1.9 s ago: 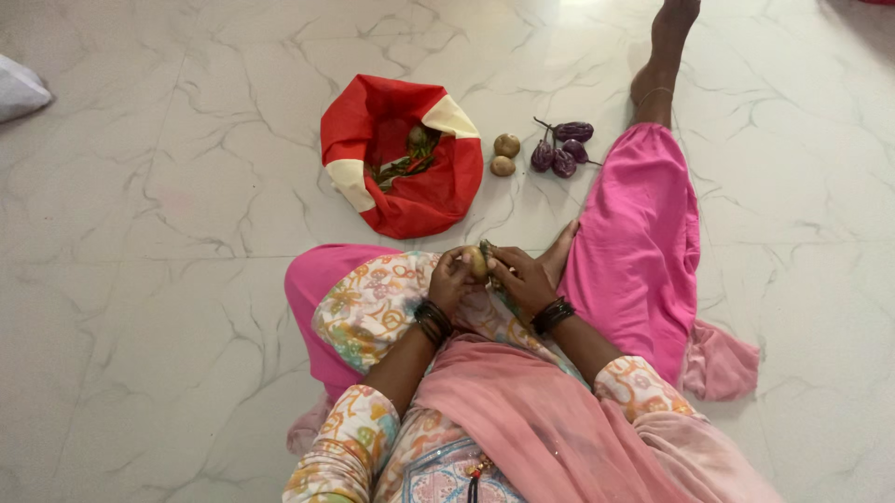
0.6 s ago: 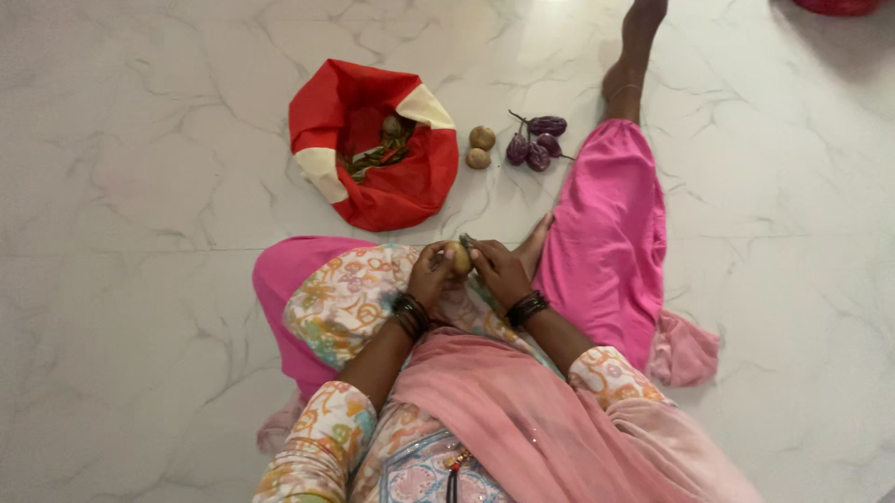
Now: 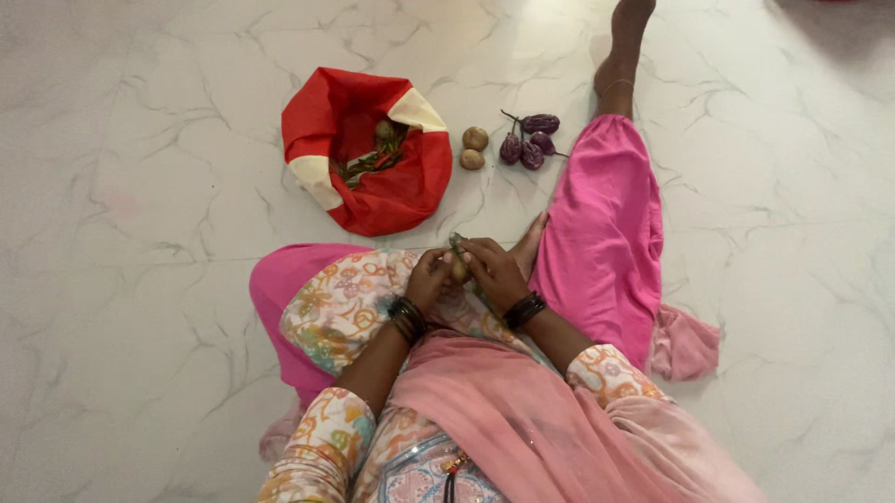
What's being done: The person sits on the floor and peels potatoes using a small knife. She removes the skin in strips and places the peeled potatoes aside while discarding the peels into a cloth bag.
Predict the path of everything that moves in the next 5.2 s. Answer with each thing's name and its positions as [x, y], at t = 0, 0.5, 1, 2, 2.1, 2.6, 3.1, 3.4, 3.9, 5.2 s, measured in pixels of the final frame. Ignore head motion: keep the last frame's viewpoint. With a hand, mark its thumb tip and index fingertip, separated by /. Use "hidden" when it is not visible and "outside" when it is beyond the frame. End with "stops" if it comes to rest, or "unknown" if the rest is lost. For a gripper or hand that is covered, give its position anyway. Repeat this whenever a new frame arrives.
right hand: [467, 257]/[461, 243] [461, 266]/[457, 249] [467, 274]/[461, 249] [470, 260]/[466, 243] [472, 257]/[469, 242] [470, 264]/[464, 244] [466, 269]/[462, 249] [470, 265]/[465, 250] [462, 274]/[458, 256] [469, 266]/[464, 250]

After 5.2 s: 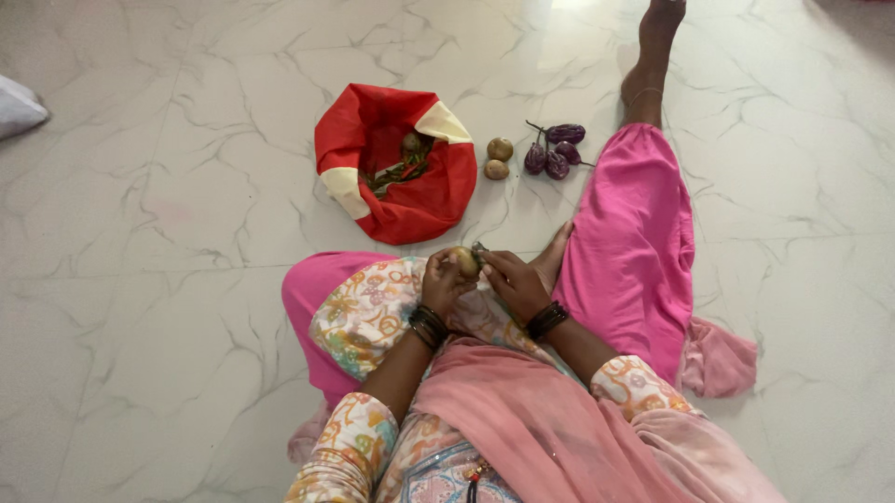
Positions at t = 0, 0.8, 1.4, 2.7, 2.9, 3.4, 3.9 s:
large brown potato: [466, 263] [460, 259] [466, 261] [482, 279] [479, 269] [482, 276] [465, 266]
small green checked cloth: [480, 254] [475, 255] [519, 233] [477, 259] [483, 253] [478, 255] [470, 261]
left hand: [453, 256]/[453, 252] [451, 254]/[452, 245] [453, 257]/[454, 246] [477, 271]/[479, 258] [468, 263]/[469, 252] [470, 265]/[474, 258] [457, 258]/[462, 253]
right hand: [487, 269]/[482, 253] [481, 272]/[477, 253] [517, 243]/[518, 231] [490, 273]/[485, 257] [493, 271]/[487, 253] [490, 268]/[483, 254] [480, 281]/[474, 260]

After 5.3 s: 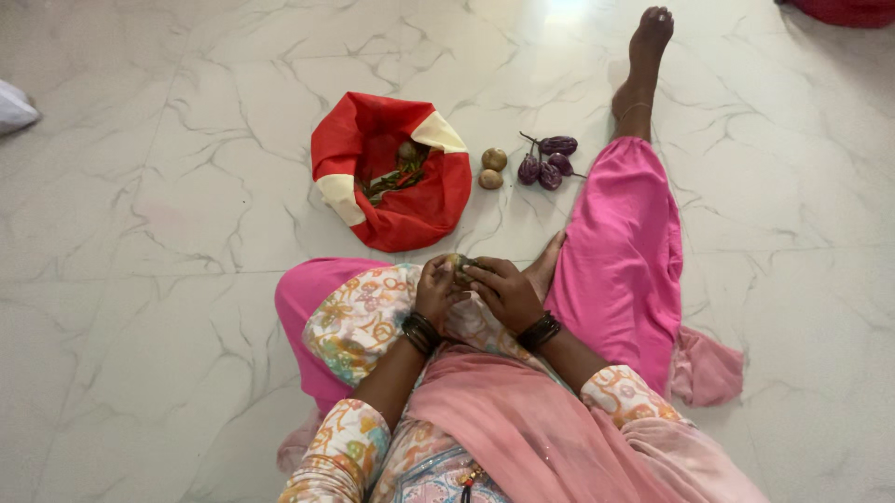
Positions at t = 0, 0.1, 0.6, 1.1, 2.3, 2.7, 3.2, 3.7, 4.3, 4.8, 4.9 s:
left hand: [447, 264]/[450, 257] [452, 264]/[459, 259] [445, 262]/[452, 250] [449, 266]/[454, 257] [464, 274]/[464, 259] [458, 268]/[469, 266] [451, 264]/[452, 252] [455, 267]/[452, 257] [456, 270]/[454, 256] [456, 273]/[449, 258] [450, 269]/[445, 259]
right hand: [473, 286]/[469, 268] [474, 284]/[470, 264] [474, 283]/[470, 266] [481, 273]/[480, 260] [488, 267]/[480, 257] [483, 277]/[476, 259] [482, 280]/[474, 265] [484, 279]/[477, 265] [478, 284]/[474, 266] stops

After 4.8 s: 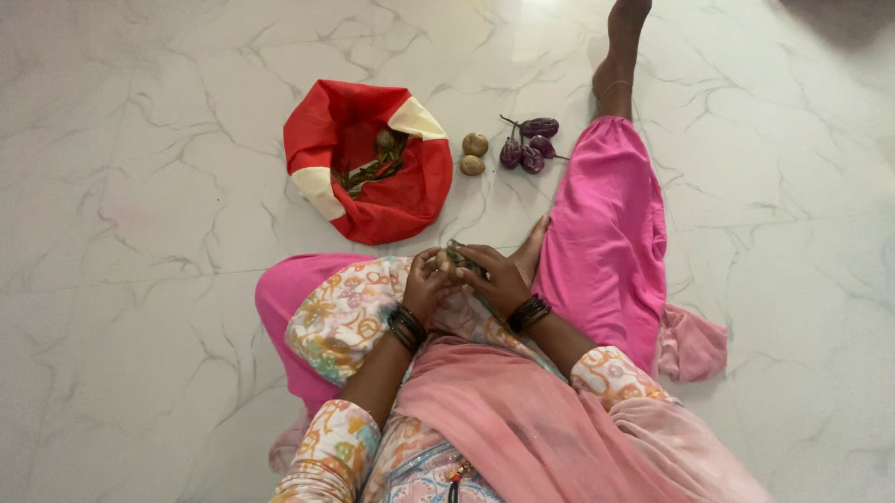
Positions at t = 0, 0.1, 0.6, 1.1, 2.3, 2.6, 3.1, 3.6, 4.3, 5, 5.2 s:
large brown potato: [447, 263] [444, 262] [459, 269] [463, 276] [446, 262] [461, 273] [464, 278] [455, 278] [455, 274] [459, 273] [468, 278]
small green checked cloth: [459, 256] [454, 258] [462, 251] [463, 253] [464, 256] [467, 255] [465, 260] [456, 264] [460, 267] [461, 263] [476, 262]
left hand: [445, 264]/[438, 249] [439, 260]/[435, 250] [451, 271]/[446, 253] [456, 271]/[455, 255] [431, 256]/[434, 250] [452, 265]/[452, 254] [454, 268]/[458, 261] [441, 261]/[455, 263] [447, 267]/[450, 254] [449, 265]/[453, 258] [462, 276]/[461, 261]
right hand: [463, 273]/[461, 249] [461, 274]/[459, 251] [473, 265]/[467, 249] [473, 267]/[468, 251] [474, 266]/[467, 251] [477, 268]/[470, 254] [475, 268]/[468, 256] [464, 280]/[457, 263] [469, 282]/[464, 264] [473, 273]/[467, 256] [485, 267]/[477, 252]

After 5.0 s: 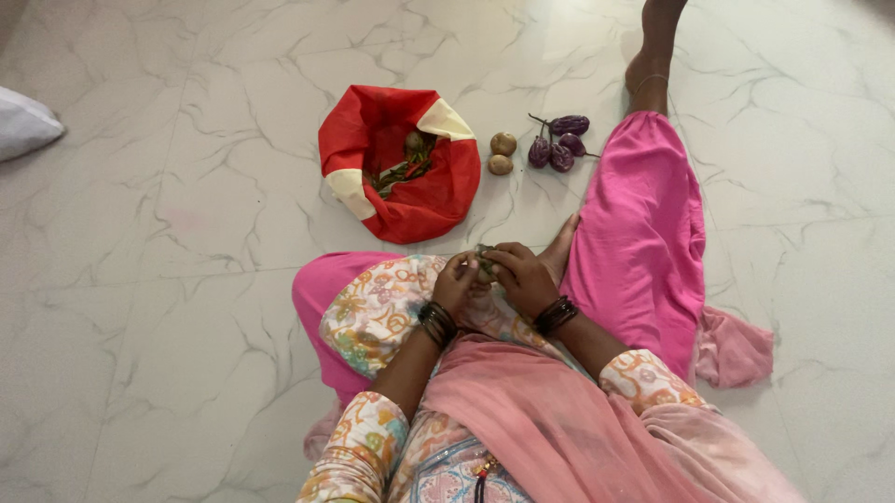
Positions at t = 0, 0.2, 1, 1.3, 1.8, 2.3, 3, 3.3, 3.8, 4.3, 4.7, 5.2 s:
large brown potato: [484, 268] [492, 273] [488, 269] [471, 263] [477, 261] [483, 265] [487, 224] [484, 188] [491, 173] [501, 169] stops
small green checked cloth: [484, 258] [500, 258] [494, 254] [486, 257] [491, 258] [496, 259] [536, 231] [544, 225] [537, 229] stops
red and cream cloth bag: [400, 163] [400, 163] [400, 163] [400, 163] [400, 163] [400, 163] [400, 163] [400, 163] [400, 163] [392, 169] [400, 180] [402, 185]
bunch of green and red chilies: [403, 169] [403, 169] [403, 169] [403, 169] [403, 169] [403, 169] [403, 169] [403, 169] [403, 169] [396, 170] [384, 191] [379, 190]
left hand: [474, 261]/[478, 253] [486, 271]/[485, 256] [480, 265]/[483, 253] [469, 260]/[467, 247] [481, 267]/[472, 246] [484, 273]/[478, 248] [506, 233]/[480, 213] [497, 207]/[476, 181] [486, 182]/[482, 166] [419, 223]/[403, 193] [438, 195]/[423, 171] [420, 194]/[426, 178]
right hand: [496, 269]/[490, 252] [508, 263]/[500, 247] [503, 256]/[498, 252] [493, 271]/[489, 252] [497, 265]/[491, 251] [502, 262]/[497, 250] [542, 233]/[543, 218] [553, 225]/[555, 211] [545, 230]/[546, 216] [548, 228]/[549, 214] [549, 227]/[550, 215] [544, 234]/[545, 222]

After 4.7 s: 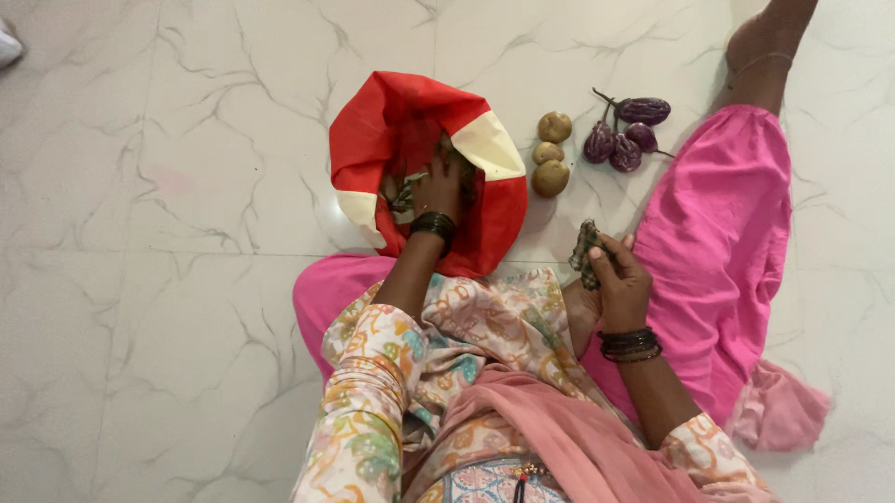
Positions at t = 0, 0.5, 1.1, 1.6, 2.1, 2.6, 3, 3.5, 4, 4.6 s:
small green checked cloth: [586, 251] [578, 252] [577, 251] [574, 252] [574, 253] [578, 250] [576, 252] [579, 253] [571, 251] [566, 253]
red and cream cloth bag: [428, 172] [429, 174] [422, 173] [428, 174] [404, 178] stops
bunch of green and red chilies: [410, 187] [403, 181] [440, 174] [408, 181] [387, 172] [393, 180] [412, 179] [407, 162] [403, 178] [405, 163]
left hand: [468, 185]/[454, 154] [448, 179]/[456, 160] [437, 174]/[425, 148] [475, 167]/[462, 147] [396, 178]/[393, 167] [405, 209]/[355, 160] [398, 189]/[398, 170] [409, 176]/[401, 151] [380, 163]/[362, 142] [427, 206]/[411, 164]
right hand: [596, 250]/[598, 234] [588, 253]/[590, 238] [585, 250]/[587, 236] [583, 254]/[584, 239] [583, 254]/[584, 239] [587, 250]/[588, 236] [584, 253]/[584, 237] [586, 250]/[587, 236] [580, 250]/[580, 237] [576, 253]/[577, 239]

